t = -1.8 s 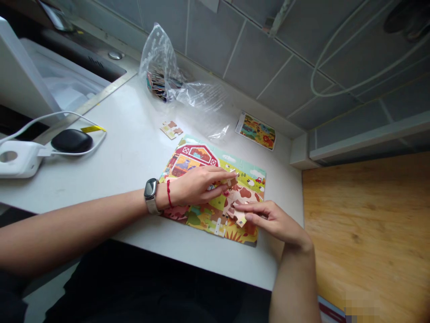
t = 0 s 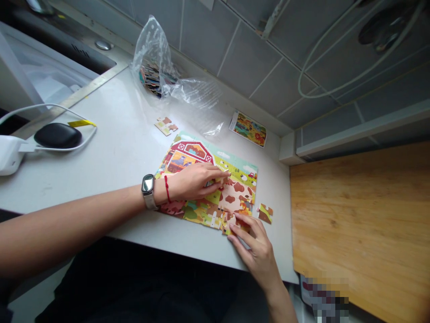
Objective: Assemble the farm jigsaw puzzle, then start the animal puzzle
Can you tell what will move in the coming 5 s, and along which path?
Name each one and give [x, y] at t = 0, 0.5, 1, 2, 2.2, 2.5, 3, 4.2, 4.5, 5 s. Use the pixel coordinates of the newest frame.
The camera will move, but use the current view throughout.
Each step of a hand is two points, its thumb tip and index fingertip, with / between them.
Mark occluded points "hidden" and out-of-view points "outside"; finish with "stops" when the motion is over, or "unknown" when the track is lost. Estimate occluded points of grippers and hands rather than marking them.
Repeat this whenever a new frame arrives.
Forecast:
pink cow-body puzzle piece: [232, 224] [239, 225] [250, 212] [247, 211] stops
white fence corner puzzle piece: [225, 179] [224, 179] [224, 179] [224, 179] [225, 179] [225, 179] [225, 179] [237, 179] [243, 188] [247, 203]
left hand: [223, 184]/[232, 178] [223, 184]/[231, 178] [222, 185]/[231, 178] [222, 185]/[232, 178] [222, 185]/[232, 178] [222, 185]/[231, 178] [222, 185]/[231, 178] [217, 189]/[243, 175] [213, 203]/[245, 185] [222, 186]/[228, 183]
right hand: [235, 233]/[228, 224] [241, 233]/[240, 219] [253, 221]/[251, 206] [252, 224]/[242, 216] [252, 224]/[242, 216] [254, 220]/[247, 206] [252, 223]/[242, 211] [260, 197]/[256, 189] [247, 198]/[250, 183] [256, 201]/[253, 189]

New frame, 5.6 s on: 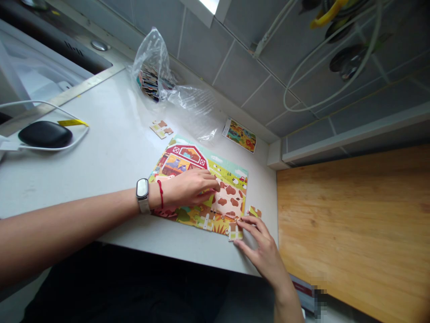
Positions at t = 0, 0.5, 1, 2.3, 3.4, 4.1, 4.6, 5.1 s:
green and brown puzzle piece: [255, 214] [255, 214] [255, 214] [255, 217] [228, 231] [217, 225] stops
left hand: [215, 192]/[215, 195] [215, 192]/[216, 195] [214, 193]/[215, 196] [214, 194]/[212, 198] [212, 194]/[212, 198] [213, 195]/[210, 199] [208, 221]/[220, 217] [209, 222]/[220, 219]
right hand: [238, 236]/[238, 223] [235, 234]/[234, 223] [232, 233]/[234, 223] [253, 221]/[256, 209] [233, 235]/[231, 224] [225, 232]/[215, 223] [226, 233]/[216, 222] [230, 233]/[226, 220]

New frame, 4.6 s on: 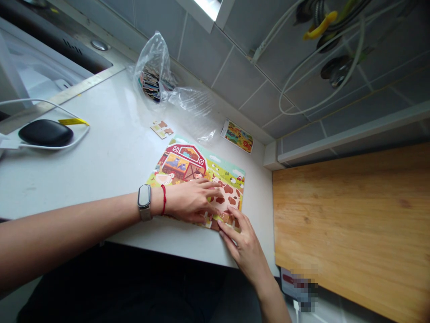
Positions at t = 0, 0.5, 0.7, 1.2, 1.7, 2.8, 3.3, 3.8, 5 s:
green and brown puzzle piece: [218, 222] [220, 223] [219, 223] [218, 222] [218, 222] [219, 223] [220, 222] [218, 222] [228, 223]
left hand: [208, 220]/[219, 216] [208, 221]/[219, 218] [210, 218]/[217, 217] [212, 214]/[218, 215] [211, 214]/[219, 217] [202, 234]/[220, 216] [201, 228]/[219, 215] [214, 217]/[220, 215] [205, 229]/[224, 207]
right hand: [225, 231]/[215, 221] [229, 231]/[225, 219] [229, 229]/[224, 220] [228, 227]/[225, 216] [227, 228]/[224, 217] [226, 230]/[224, 217] [226, 231]/[224, 215] [224, 230]/[219, 220] [229, 231]/[231, 219]

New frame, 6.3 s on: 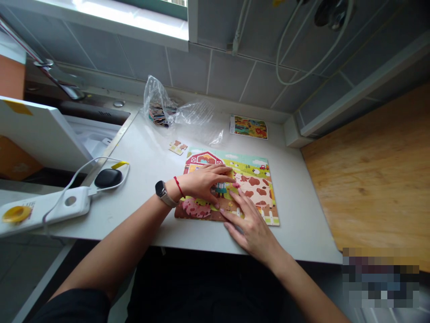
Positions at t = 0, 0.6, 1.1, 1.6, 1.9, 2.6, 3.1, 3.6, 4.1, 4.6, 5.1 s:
cream and brown puzzle piece: [178, 147] [178, 147] [178, 147] [178, 147] [178, 147] [178, 147] [178, 147] [205, 150] [258, 219] [261, 214] [260, 213]
left hand: [218, 204]/[236, 182] [217, 205]/[236, 184] [221, 203]/[234, 183] [219, 185]/[218, 169] [213, 186]/[216, 171] [208, 181]/[211, 170] [209, 183]/[212, 170] [208, 181]/[208, 178] stops
right hand: [227, 221]/[220, 210] [237, 230]/[228, 215] [235, 227]/[226, 212] [248, 218]/[241, 211] [260, 213]/[252, 210] [197, 169]/[192, 167] [179, 153]/[184, 146] [210, 160]/[208, 150] [265, 221]/[260, 215] [259, 221]/[255, 216] [256, 224]/[253, 212]

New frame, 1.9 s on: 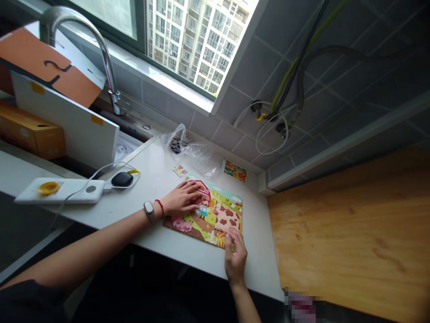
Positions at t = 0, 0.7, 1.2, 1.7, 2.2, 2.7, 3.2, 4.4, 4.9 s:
cream and brown puzzle piece: [180, 170] [180, 170] [180, 170] [202, 178] [226, 241] [229, 237] stops
left hand: [199, 207]/[204, 196] [196, 202]/[201, 194] [197, 203]/[201, 194] [196, 202]/[197, 200] [196, 200]/[197, 201] [195, 200]/[196, 200] [195, 200]/[197, 200] [194, 201]/[197, 200] [190, 205]/[195, 202]
right hand: [229, 236]/[224, 233] [193, 190]/[189, 188] [180, 174]/[184, 170] [203, 186]/[203, 179] [231, 245]/[228, 239] [227, 244]/[225, 239] [224, 248]/[224, 236] [225, 248]/[222, 239] [225, 246]/[231, 231]

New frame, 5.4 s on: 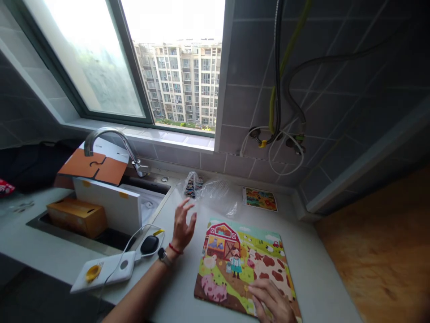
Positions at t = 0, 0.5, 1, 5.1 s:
left hand: [193, 212]/[194, 206] [188, 197]/[184, 194] [187, 196]/[190, 198] [194, 197]/[190, 195]
right hand: [261, 297]/[250, 291] [184, 201]/[178, 194] [186, 191]/[191, 184] [195, 193]/[195, 187]

